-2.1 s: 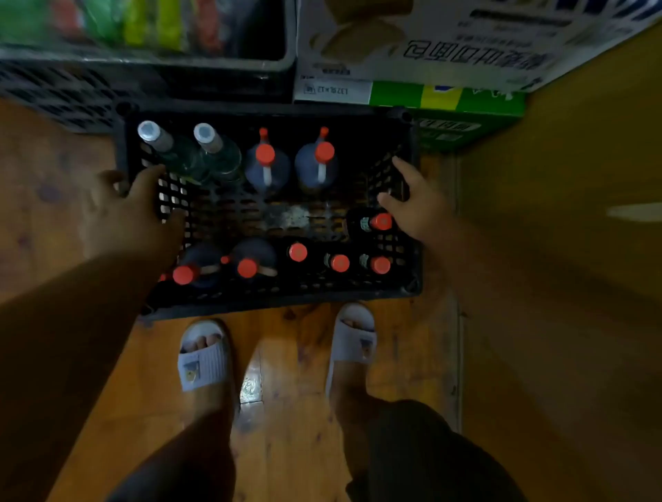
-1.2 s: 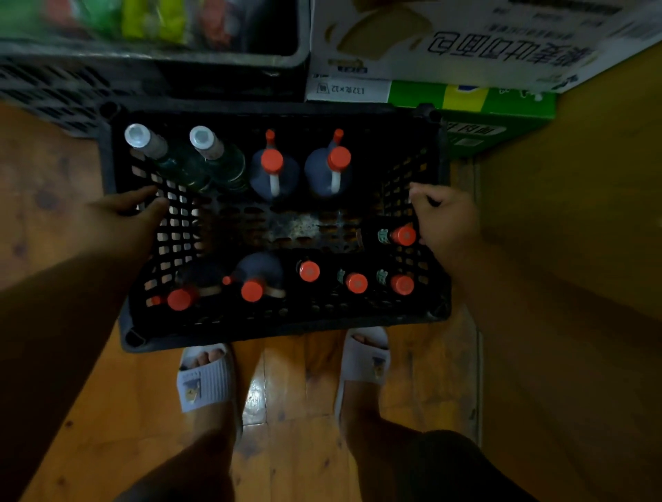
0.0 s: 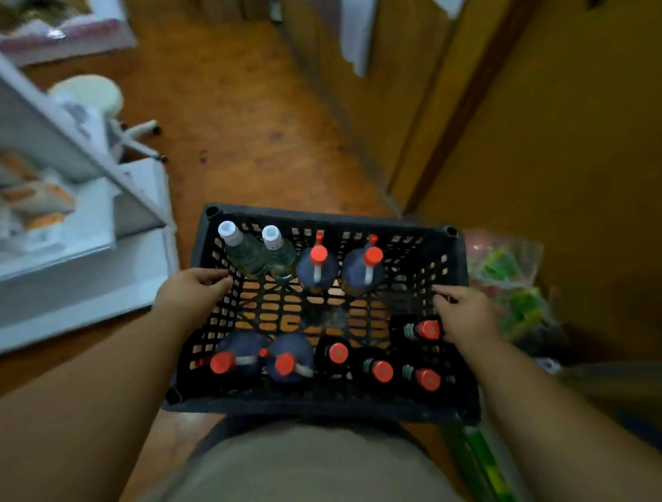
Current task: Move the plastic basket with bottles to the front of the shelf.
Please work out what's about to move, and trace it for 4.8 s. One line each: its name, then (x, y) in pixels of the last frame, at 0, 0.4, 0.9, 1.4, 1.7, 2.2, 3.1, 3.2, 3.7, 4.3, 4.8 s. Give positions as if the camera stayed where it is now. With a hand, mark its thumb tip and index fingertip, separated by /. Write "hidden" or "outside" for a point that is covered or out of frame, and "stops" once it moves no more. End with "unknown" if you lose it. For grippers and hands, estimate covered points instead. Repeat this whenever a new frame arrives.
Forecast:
black plastic basket: (326, 316) (207, 361) outside outside outside outside outside outside outside outside outside
large soy sauce jug: (318, 269) (175, 324) outside outside outside outside outside outside outside outside outside
large soy sauce jug: (364, 269) (216, 294) outside outside outside outside outside outside outside outside outside
large soy sauce jug: (240, 355) (147, 469) outside outside outside outside outside outside outside outside outside
large soy sauce jug: (290, 357) (209, 420) outside outside outside outside outside outside outside outside outside
small dark soy sauce bottle: (334, 353) (247, 382) outside outside outside outside outside outside outside outside outside
small dark soy sauce bottle: (372, 366) (282, 365) (60, 472) outside outside outside outside outside outside outside outside
left hand: (233, 276)/(230, 272) (84, 403)/(84, 394) outside outside outside outside outside outside outside outside outside
right hand: (435, 297)/(430, 289) (288, 261)/(290, 259) (28, 370)/(34, 360) outside outside outside outside outside outside outside outside

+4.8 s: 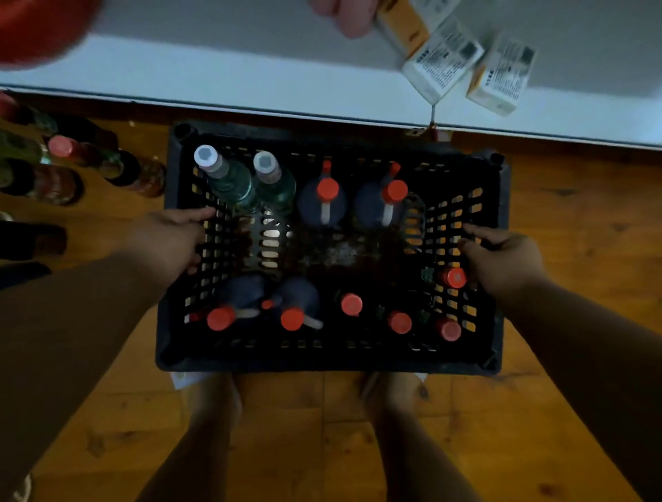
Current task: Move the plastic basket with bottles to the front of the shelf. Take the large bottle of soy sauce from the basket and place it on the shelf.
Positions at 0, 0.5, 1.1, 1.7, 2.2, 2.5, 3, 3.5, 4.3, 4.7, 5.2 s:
black plastic basket: (335, 250) (329, 199) (373, 127) stops
large soy sauce jug: (324, 202) (315, 157) (318, 143) (316, 155) (332, 172) hidden hidden hidden hidden hidden hidden
large soy sauce jug: (381, 203) (372, 156) (379, 144) (375, 155) (448, 142) hidden hidden hidden hidden hidden hidden
large soy sauce jug: (238, 300) (240, 255) hidden hidden hidden hidden hidden hidden hidden hidden hidden
large soy sauce jug: (296, 303) (295, 259) (299, 259) (299, 259) (299, 259) (299, 259) (299, 259) hidden hidden hidden hidden
small dark soy sauce bottle: (349, 298) (345, 249) (350, 248) (350, 248) (350, 248) (350, 248) (350, 248) hidden hidden hidden hidden
small dark soy sauce bottle: (389, 314) (384, 263) (388, 262) (388, 262) (388, 262) (388, 262) hidden hidden hidden hidden hidden
left hand: (199, 229)/(216, 206) (194, 185)/(214, 173) (255, 199)/(254, 183) (329, 186)/(334, 174) (339, 130)/(334, 154) unknown
right hand: (459, 237)/(457, 230) (453, 180)/(453, 173) (417, 185)/(414, 196) (361, 167)/(360, 172) (463, 106)/(451, 139) unknown

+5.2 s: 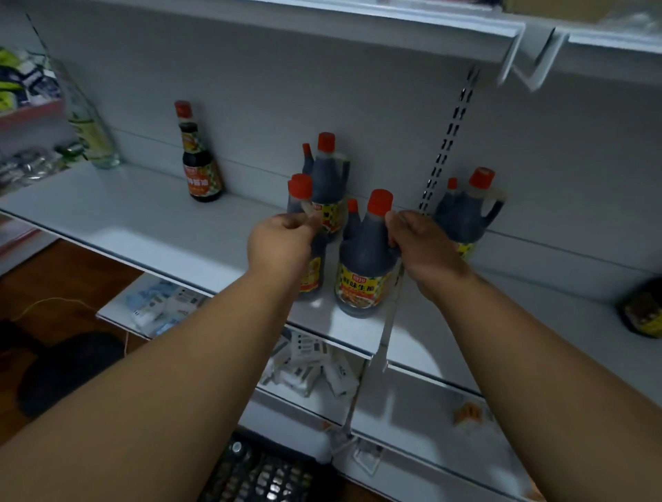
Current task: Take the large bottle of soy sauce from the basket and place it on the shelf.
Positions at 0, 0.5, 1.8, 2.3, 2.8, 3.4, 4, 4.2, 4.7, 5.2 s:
large soy sauce jug: (308, 248) (299, 246) (309, 222) (308, 224) (309, 219) stops
large soy sauce jug: (366, 259) (370, 255) (387, 208) stops
left hand: (319, 212)/(320, 220) (295, 274)/(266, 233) (327, 255)/(297, 230) (322, 258)/(299, 230) (316, 258)/(298, 230) (313, 258)/(292, 229) (282, 264)/(278, 238) (259, 292)/(260, 254) (217, 434)/(232, 387) (154, 501)/(181, 461)
right hand: (387, 210)/(392, 241) (333, 275)/(388, 257) (363, 228)/(397, 213) (362, 242)/(383, 239) (306, 235)/(321, 231) (308, 234)/(319, 232) (312, 247)/(325, 239) (287, 270)/(303, 264) (259, 423)/(284, 394) (200, 499)/(227, 465)

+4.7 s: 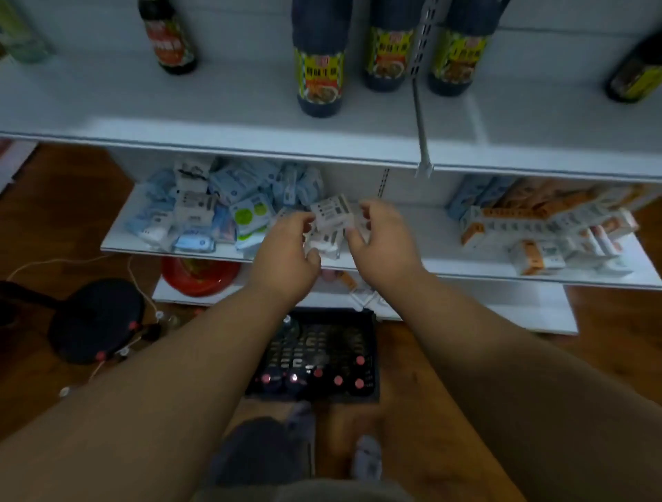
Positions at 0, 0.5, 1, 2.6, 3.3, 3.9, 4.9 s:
large soy sauce jug: (269, 373) (269, 373) hidden (251, 363) (284, 296) (543, 236) (613, 63)
large soy sauce jug: (296, 372) (296, 372) (296, 372) (283, 360) (376, 312) (656, 248) outside
left hand: (316, 247)/(312, 212) (270, 326)/(276, 297) (254, 366)/(257, 348) (253, 354)/(241, 362) (326, 243)/(279, 251) (588, 153)/(532, 184) (641, 22)/(618, 27)
right hand: (350, 226)/(359, 205) (309, 310)/(317, 287) (281, 362)/(287, 347) (283, 355)/(300, 365) (421, 258)/(439, 304) outside outside

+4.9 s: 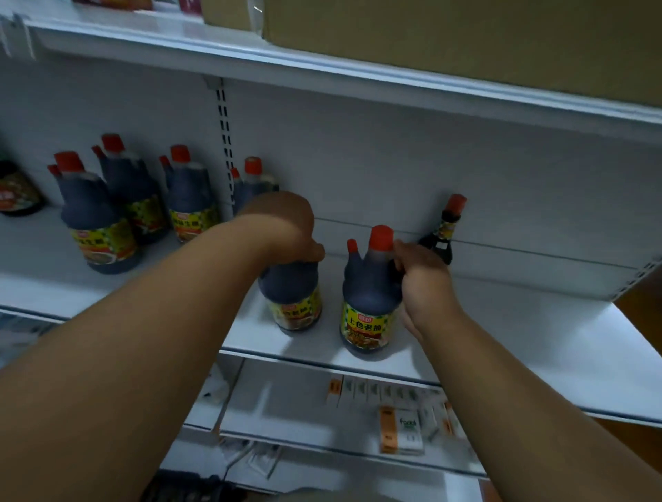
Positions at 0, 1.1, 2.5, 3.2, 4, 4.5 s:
large soy sauce jug: (290, 279) (307, 268) (321, 232) (322, 222) (322, 221) (321, 233)
large soy sauce jug: (371, 295) (364, 279) (377, 241) (379, 233) stops
left hand: (322, 246)/(290, 250) (322, 247)/(320, 199) (338, 265)/(294, 237) (338, 254)/(295, 226) (338, 256)/(295, 224) (323, 288)/(288, 256)
right hand: (394, 244)/(390, 258) (368, 225)/(381, 218) (350, 268)/(393, 253) (355, 255)/(397, 245) (355, 256)/(397, 244) (348, 277)/(382, 265)

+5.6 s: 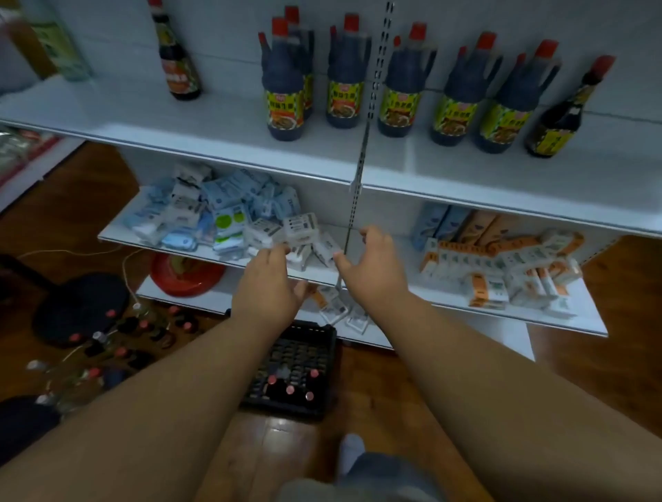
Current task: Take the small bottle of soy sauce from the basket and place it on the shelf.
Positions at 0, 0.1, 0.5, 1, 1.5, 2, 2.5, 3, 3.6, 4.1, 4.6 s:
small dark soy sauce bottle: (274, 378) (274, 378) (274, 378) (274, 378) (274, 378) (272, 380) (234, 332) (198, 265) (273, 245) (525, 295) (638, 209)
small dark soy sauce bottle: (292, 385) (292, 385) (292, 385) (292, 385) (292, 385) (293, 383) (269, 336) (239, 275) (349, 270) (647, 341) outside
left hand: (306, 281)/(288, 249) (297, 279)/(278, 248) (241, 299)/(231, 274) (240, 347)/(239, 329) (268, 385)/(267, 368) (277, 384)/(277, 374) (242, 328)/(239, 322) (213, 221)/(212, 224) (341, 163)/(321, 181) (621, 212)/(605, 222) outside
right hand: (336, 251)/(361, 229) (320, 256)/(341, 233) (273, 286)/(287, 269) (258, 351)/(273, 341) (279, 388)/(291, 378) (290, 387)/(295, 381) (267, 325)/(277, 330) (242, 208)/(261, 224) (390, 147)/(398, 175) outside outside

